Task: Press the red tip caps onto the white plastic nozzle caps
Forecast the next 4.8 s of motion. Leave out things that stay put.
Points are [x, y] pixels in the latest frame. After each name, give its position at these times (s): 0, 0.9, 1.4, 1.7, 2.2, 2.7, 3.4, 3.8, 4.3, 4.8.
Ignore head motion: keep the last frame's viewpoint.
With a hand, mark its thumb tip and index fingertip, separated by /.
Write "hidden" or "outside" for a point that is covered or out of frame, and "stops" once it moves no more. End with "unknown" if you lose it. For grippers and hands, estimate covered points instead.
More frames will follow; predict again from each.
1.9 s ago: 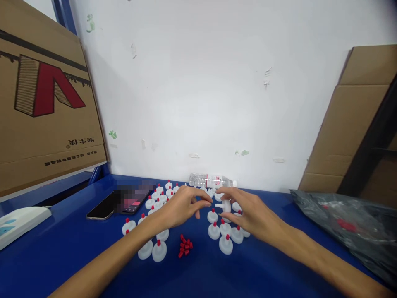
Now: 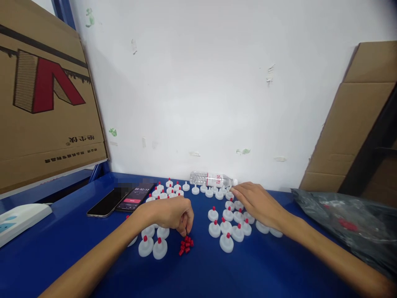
white plastic nozzle cap: [230, 196] [227, 203] [221, 207] [223, 208] [221, 212] [222, 206] hidden hidden hidden hidden
white plastic nozzle cap: hidden hidden hidden hidden hidden hidden hidden hidden [233, 187] [218, 193]
red tip cap: [187, 235] [208, 198] [214, 204] [214, 206] [214, 209] hidden hidden hidden hidden hidden
red tip cap: hidden hidden hidden hidden hidden hidden hidden hidden [190, 236] [201, 202]
left hand: [184, 237]/[188, 238] [209, 200]/[212, 200] [214, 206]/[217, 205] [214, 206]/[214, 218] [216, 208]/[214, 223] [221, 207]/[215, 217] [189, 233]/[192, 232] [183, 241]/[189, 239] [189, 238]/[191, 238] [203, 204]/[202, 206]
right hand: [234, 193]/[231, 199] [226, 207]/[219, 200] [224, 214]/[222, 212] [233, 212]/[226, 223] [232, 214]/[224, 223] [237, 213]/[222, 218] [233, 194]/[228, 197] [231, 189]/[231, 192] [229, 187]/[236, 190] [219, 201]/[209, 191]

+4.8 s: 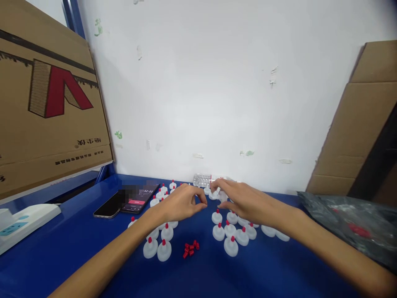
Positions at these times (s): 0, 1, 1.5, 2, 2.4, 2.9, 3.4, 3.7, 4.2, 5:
white plastic nozzle cap: [222, 195] [217, 194] [216, 196] [242, 187] hidden hidden hidden hidden hidden hidden
white plastic nozzle cap: [227, 194] [227, 194] [227, 194] [227, 194] [227, 194] [227, 194] [227, 194] [231, 188] [221, 188] [216, 194]
red tip cap: [205, 204] [208, 198] [209, 195] hidden hidden hidden hidden hidden hidden hidden
red tip cap: hidden hidden hidden hidden hidden hidden [198, 232] [201, 219] [205, 200] [209, 194]
left hand: [207, 206]/[206, 208] [210, 194]/[211, 201] [209, 195]/[210, 206] [203, 239]/[201, 230] [205, 257]/[198, 242] [201, 248]/[200, 244] [196, 236]/[200, 236] [194, 232]/[199, 233] [206, 202]/[206, 203] [209, 193]/[212, 197]
right hand: [224, 203]/[213, 193] [237, 200]/[199, 184] [218, 203]/[207, 197] [230, 188]/[235, 188] [238, 196]/[238, 192] [235, 193]/[238, 191] [226, 193]/[229, 198] [229, 182]/[235, 192] [221, 192]/[216, 184] [214, 198]/[206, 181]

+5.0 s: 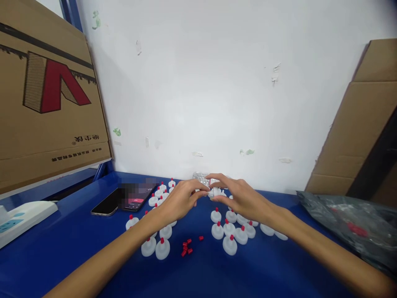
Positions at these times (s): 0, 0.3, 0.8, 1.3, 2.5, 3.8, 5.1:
white plastic nozzle cap: [222, 196] [222, 196] [222, 196] [222, 196] [222, 196] [214, 193] [219, 190]
red tip cap: [201, 238] [201, 238] [201, 238] hidden [200, 229] [207, 195] [213, 185]
left hand: [208, 192]/[211, 195] [208, 189]/[205, 203] [208, 189]/[206, 203] [207, 252]/[203, 242] [198, 234]/[203, 231] [207, 197]/[209, 197] [199, 222]/[198, 222]
right hand: [213, 196]/[206, 179] [214, 194]/[207, 186] [214, 199]/[209, 198] [228, 182]/[230, 190] [226, 193]/[237, 199] [214, 201]/[205, 181] [217, 195]/[213, 195]

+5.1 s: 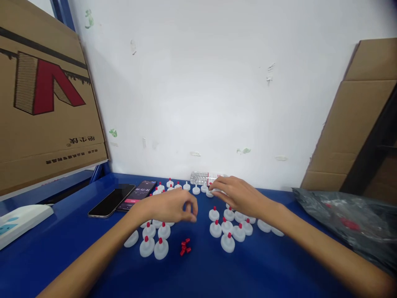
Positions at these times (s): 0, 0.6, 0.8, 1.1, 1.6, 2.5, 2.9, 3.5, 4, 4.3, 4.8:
white plastic nozzle cap: [215, 190] [215, 190] [214, 190] [214, 190] [213, 188] [205, 185] [204, 186] [210, 184] [219, 190] hidden hidden
red tip cap: hidden [189, 239] [191, 227] [193, 212] [197, 192] [196, 182] [198, 186] hidden hidden hidden hidden
left hand: [196, 221]/[196, 221] [188, 242]/[190, 243] [187, 240]/[190, 242] [193, 220]/[198, 222] [198, 193]/[197, 195] [202, 182]/[198, 183] [201, 186]/[199, 190] [200, 192]/[196, 203] [184, 269]/[190, 243] [186, 270]/[191, 251] [197, 247]/[197, 245]
right hand: [214, 194]/[211, 195] [218, 193]/[220, 198] [217, 191]/[215, 192] [211, 195]/[216, 193] [208, 196]/[213, 192] [203, 190]/[203, 185] [202, 193]/[206, 193] [209, 189]/[206, 190] [215, 193]/[214, 188] stops

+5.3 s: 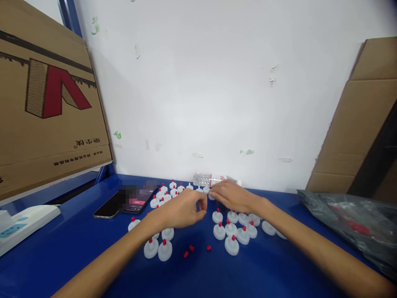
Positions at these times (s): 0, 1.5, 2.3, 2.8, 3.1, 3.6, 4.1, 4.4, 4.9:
white plastic nozzle cap: hidden [206, 184] [203, 192] [214, 200] [217, 204] stops
white plastic nozzle cap: [207, 190] [207, 190] [207, 190] [207, 190] [207, 190] [207, 189] [199, 181] stops
red tip cap: hidden [201, 180] [198, 192] hidden hidden hidden hidden hidden hidden
red tip cap: hidden [178, 276] [178, 276] hidden hidden hidden [191, 174] stops
left hand: [205, 213]/[204, 216] [203, 180]/[199, 195] [198, 194]/[191, 204] [174, 250]/[184, 255] [174, 236]/[186, 248] [192, 191]/[198, 192] [194, 175]/[191, 174] [197, 174]/[192, 173] [197, 174]/[195, 177]

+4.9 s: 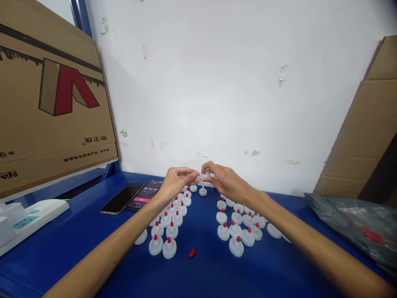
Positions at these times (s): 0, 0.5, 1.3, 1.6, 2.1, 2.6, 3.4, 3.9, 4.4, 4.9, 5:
white plastic nozzle cap: [204, 177] [204, 182] [215, 184] [216, 192] hidden hidden hidden hidden hidden hidden hidden
white plastic nozzle cap: [203, 192] [203, 192] [203, 192] [203, 192] [203, 192] [207, 189] [207, 180] stops
red tip cap: [192, 252] [192, 252] [192, 252] [192, 252] hidden hidden hidden [197, 179] stops
left hand: [203, 173]/[200, 176] [203, 180]/[201, 191] [206, 217]/[199, 218] [193, 280]/[197, 257] [197, 252]/[197, 247] [209, 224]/[203, 223] [197, 186]/[199, 189] [197, 180]/[201, 182] [197, 179]/[198, 188] [200, 180]/[197, 192] [198, 191]/[194, 198]
right hand: [205, 179]/[202, 174] [211, 186]/[199, 186] [211, 191]/[210, 184] [215, 195]/[215, 189] [203, 201]/[199, 191] [204, 196]/[205, 190] [207, 187]/[202, 176] [204, 185]/[199, 178] [217, 186]/[198, 182] [208, 185]/[196, 179] [207, 185]/[200, 181]

